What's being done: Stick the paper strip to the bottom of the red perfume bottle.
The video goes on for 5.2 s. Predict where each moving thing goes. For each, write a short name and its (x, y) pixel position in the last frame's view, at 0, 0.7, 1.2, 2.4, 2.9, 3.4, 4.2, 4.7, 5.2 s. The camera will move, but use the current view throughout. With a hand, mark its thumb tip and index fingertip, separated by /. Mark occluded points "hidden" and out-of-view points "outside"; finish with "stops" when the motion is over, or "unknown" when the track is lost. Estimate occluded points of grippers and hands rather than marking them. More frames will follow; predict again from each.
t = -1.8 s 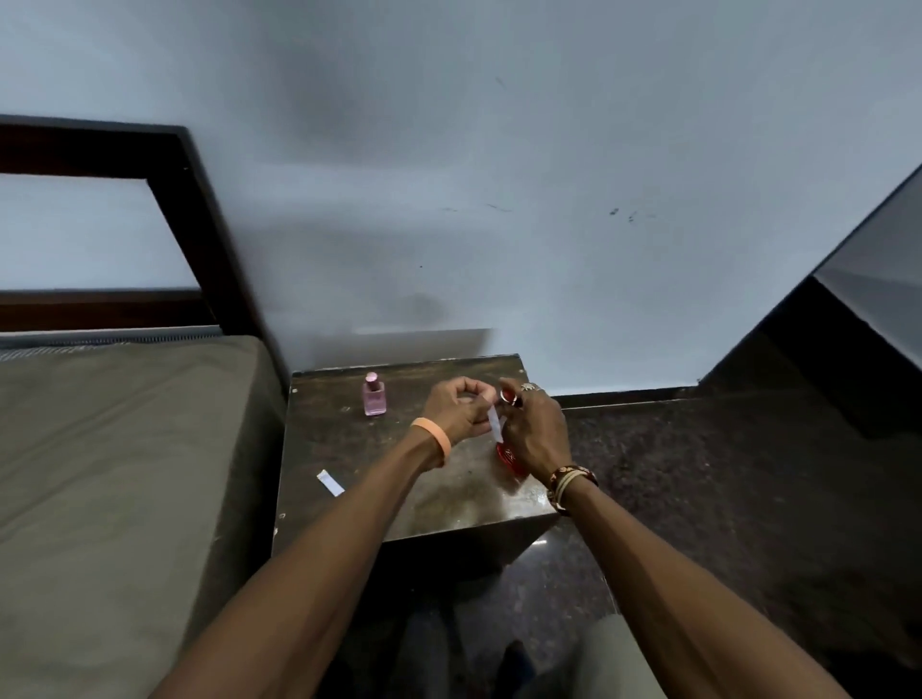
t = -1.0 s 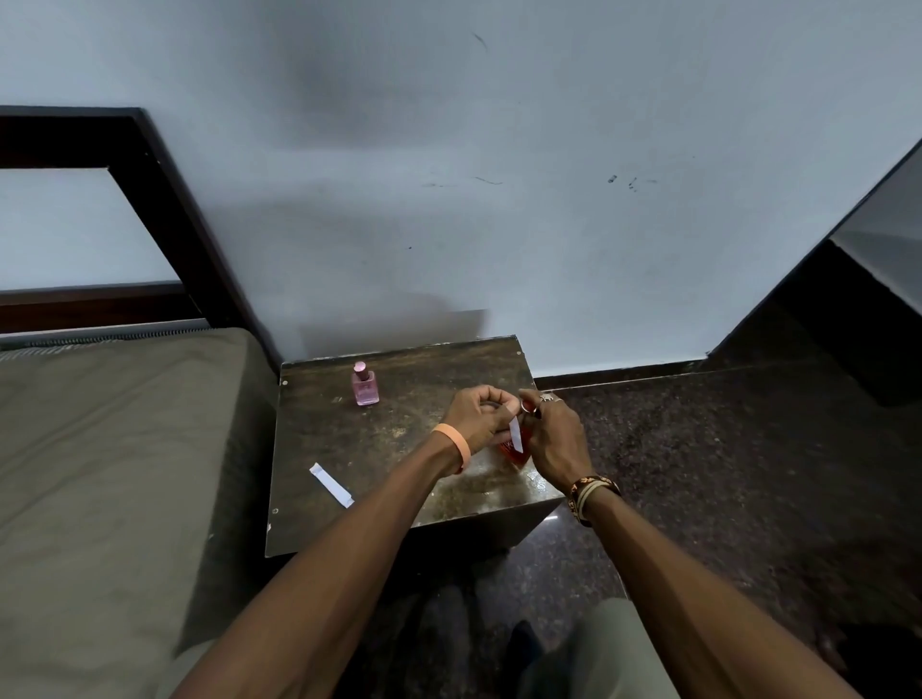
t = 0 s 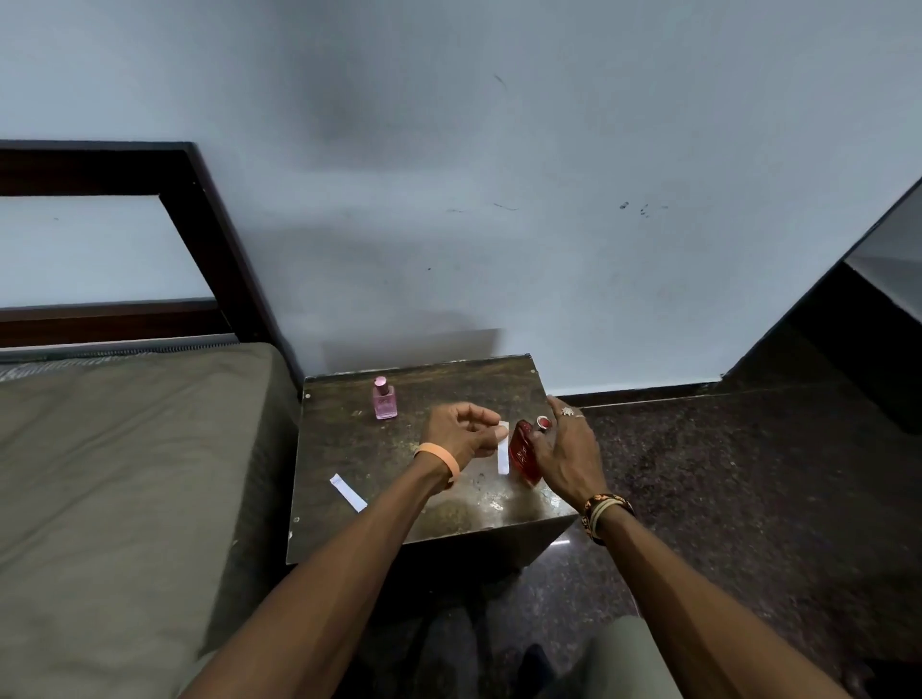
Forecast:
white paper strip: (503, 451) (458, 460) (432, 435) (431, 487) (430, 439) (433, 462) (431, 479) (439, 439) (436, 451)
left hand: (505, 437)/(497, 425) (448, 431)/(441, 420) (385, 398)/(387, 408) (375, 397)/(374, 407) (379, 398)/(380, 406) (374, 399)/(373, 406) (374, 404)/(372, 406) (380, 408)/(381, 408) (376, 412)/(376, 411)
right hand: (535, 429)/(549, 398) (467, 427)/(472, 452) (454, 416)/(454, 437) (444, 442)/(450, 469) (433, 408)/(439, 441) (438, 425)/(446, 456) (445, 438)/(445, 461) (440, 422)/(444, 447) (447, 420)/(450, 445)

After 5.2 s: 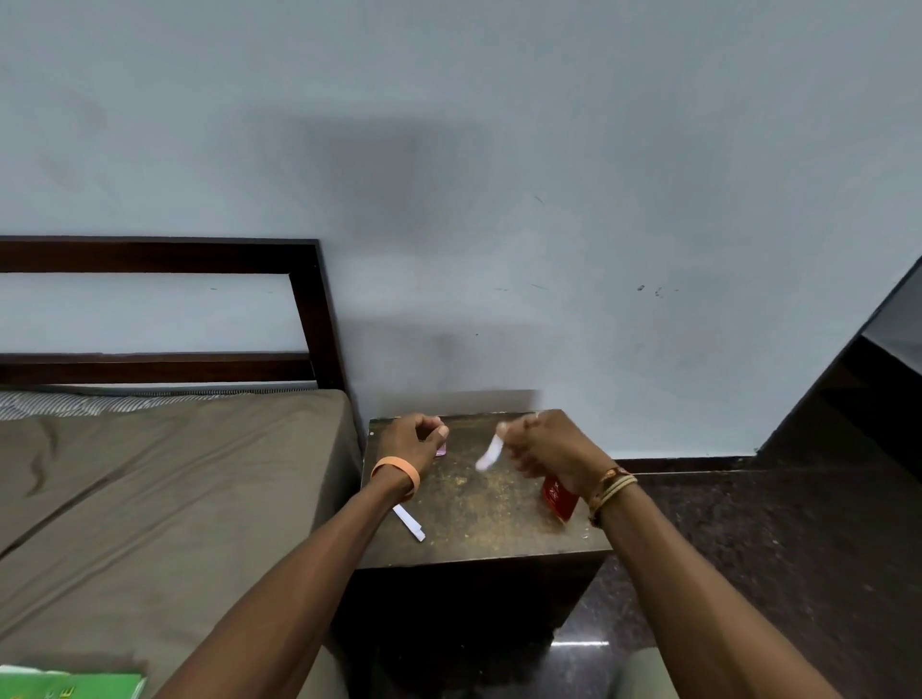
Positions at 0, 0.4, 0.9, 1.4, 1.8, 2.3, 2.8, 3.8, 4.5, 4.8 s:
white paper strip: (490, 453) (500, 465) (497, 474) (515, 454) (525, 444) (522, 461) (527, 466) (529, 451) stops
left hand: (443, 429)/(442, 430) (448, 433)/(450, 437) (489, 444)/(488, 444) (516, 434)/(512, 429) (526, 428)/(522, 422) (517, 456)/(518, 449) (523, 458)/(524, 454) (533, 486)/(527, 455) (586, 492)/(567, 466) (586, 488)/(568, 465)
right hand: (498, 429)/(500, 449) (499, 443)/(504, 461) (501, 445)/(504, 461) (519, 427)/(518, 434) (528, 423)/(528, 429) (521, 439)/(526, 447) (522, 445)/(522, 451) (568, 410)/(565, 424) (566, 467)/(563, 464) (557, 460)/(567, 465)

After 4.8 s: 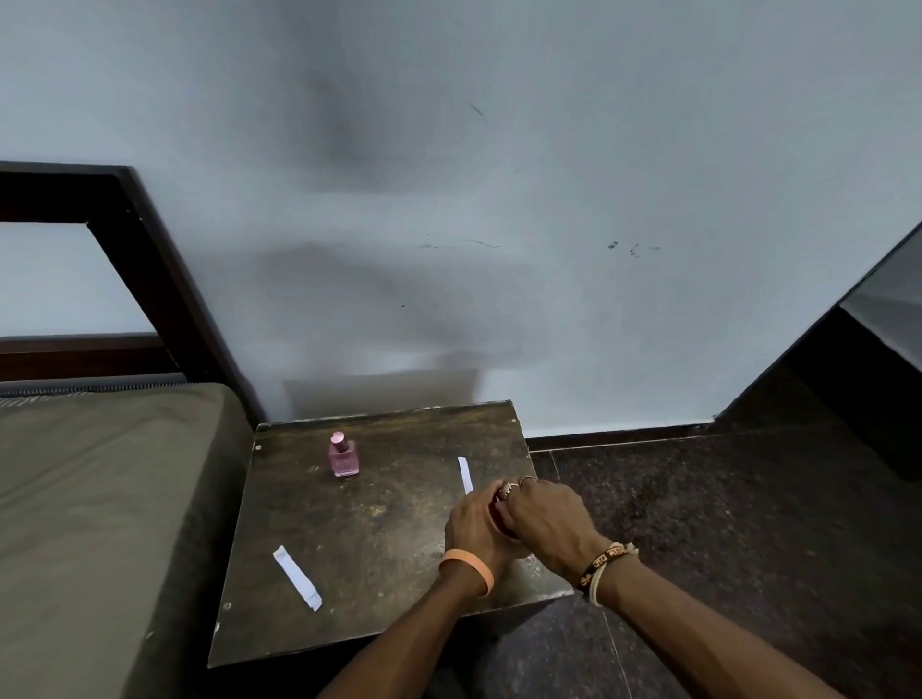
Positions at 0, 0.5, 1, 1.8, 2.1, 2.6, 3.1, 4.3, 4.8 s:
right hand: (500, 497)/(514, 499) (505, 501)/(510, 506) (504, 508)/(510, 485) (493, 496)/(528, 497) (492, 490)/(525, 501) (494, 484)/(527, 508) (501, 509)/(533, 519) (507, 492)/(524, 514) (504, 490)/(519, 514)

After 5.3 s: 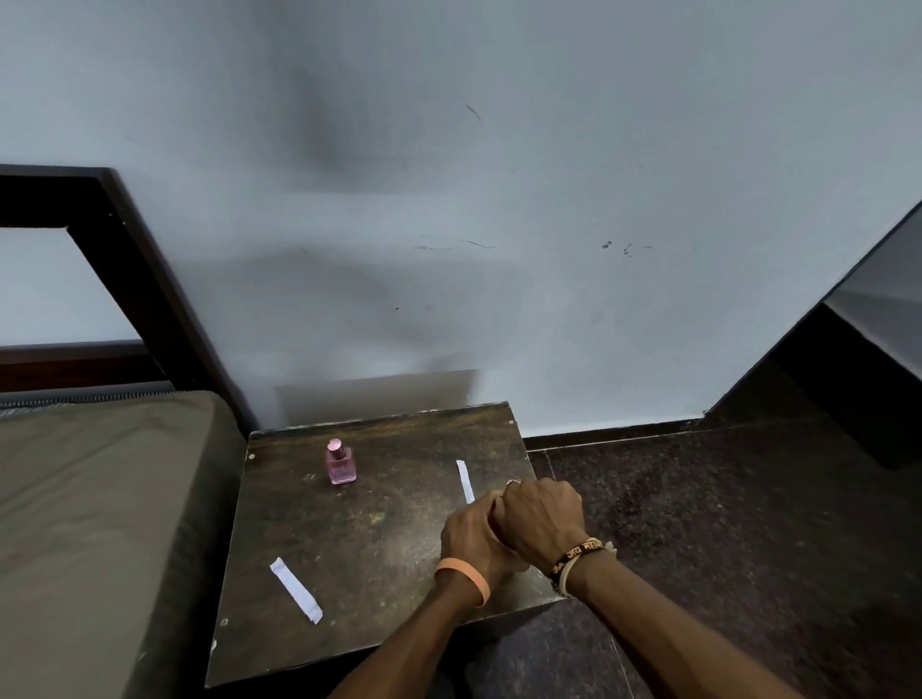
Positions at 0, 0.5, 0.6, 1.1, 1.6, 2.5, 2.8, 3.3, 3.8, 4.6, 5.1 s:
right hand: (506, 484)/(516, 507) (506, 497)/(522, 520) (513, 494)/(524, 515) (503, 483)/(515, 510) (506, 510)/(520, 536) (503, 495)/(522, 517) (504, 491)/(529, 519) (506, 493)/(523, 518) (503, 485)/(512, 510) (492, 490)/(503, 506) (499, 492)/(512, 513)

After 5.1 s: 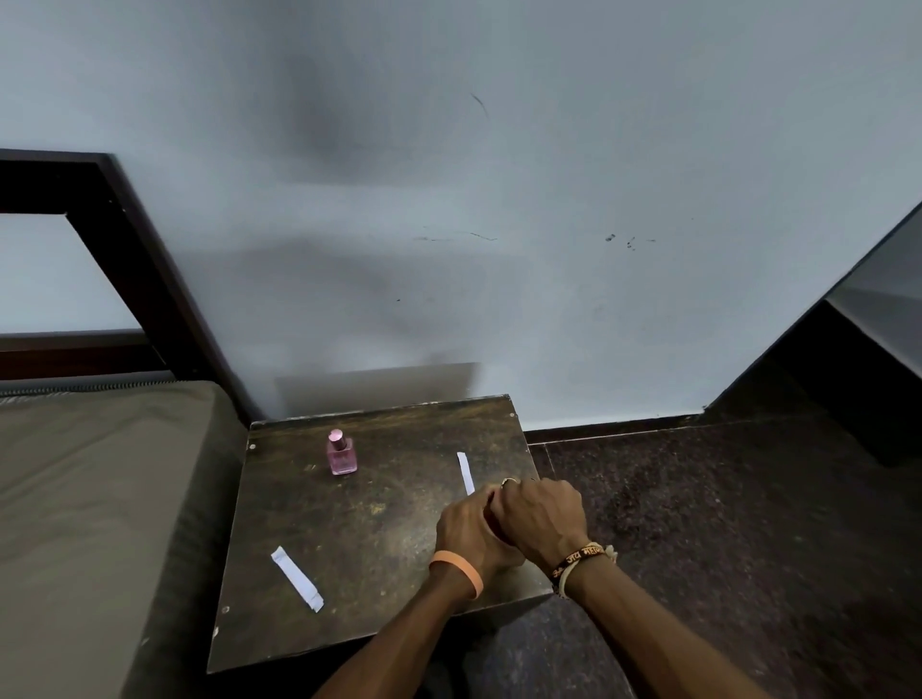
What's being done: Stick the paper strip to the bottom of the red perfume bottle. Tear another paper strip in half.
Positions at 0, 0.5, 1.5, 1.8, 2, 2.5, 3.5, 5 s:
red perfume bottle: hidden hidden (506, 518) (489, 438) (476, 419) (466, 429) stops
white paper strip: (297, 578) (297, 578) (297, 578) (297, 578) (297, 578) (297, 578) (297, 578) (254, 585)
left hand: (537, 531)/(513, 493) (528, 526)/(508, 514) (475, 517)/(483, 497) (464, 441)/(466, 423) (453, 424)/(453, 409) (446, 431)/(448, 419) (427, 463)/(413, 437) (294, 556)/(287, 556)
right hand: (500, 484)/(513, 505) (493, 486)/(509, 503) (499, 535)/(511, 504) (491, 455)/(498, 416) (480, 431)/(481, 400) (470, 436)/(466, 407) (484, 443)/(501, 415) (285, 591)/(293, 577)

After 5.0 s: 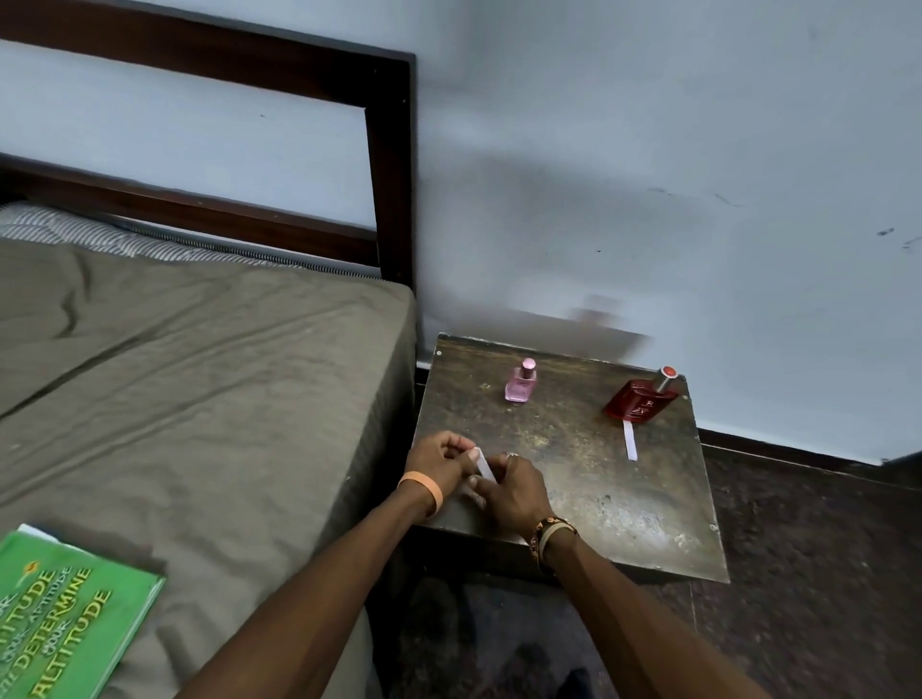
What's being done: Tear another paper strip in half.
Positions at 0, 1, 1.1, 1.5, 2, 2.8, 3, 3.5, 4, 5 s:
white paper strip: (483, 466) (612, 500) (617, 511) (619, 522) (620, 531) (574, 478) (566, 479) (516, 483) (483, 486) (477, 524)
white paper strip: hidden hidden hidden hidden hidden hidden hidden hidden (514, 474) (541, 491)
left hand: (476, 455)/(472, 453) (574, 463)/(561, 448) (578, 458)/(566, 447) (577, 485)/(569, 455) (586, 494)/(581, 469) (565, 474)/(562, 452) (561, 478)/(555, 455) (536, 479)/(536, 466) (460, 466)/(460, 459) (540, 467)/(535, 470)
right hand: (467, 481)/(471, 473) (593, 478)/(605, 483) (590, 484)/(605, 494) (592, 488)/(606, 496) (605, 485)/(610, 500) (571, 469)/(572, 485) (564, 476)/(568, 486) (549, 479)/(544, 494) (512, 467)/(507, 455) (529, 483)/(546, 466)

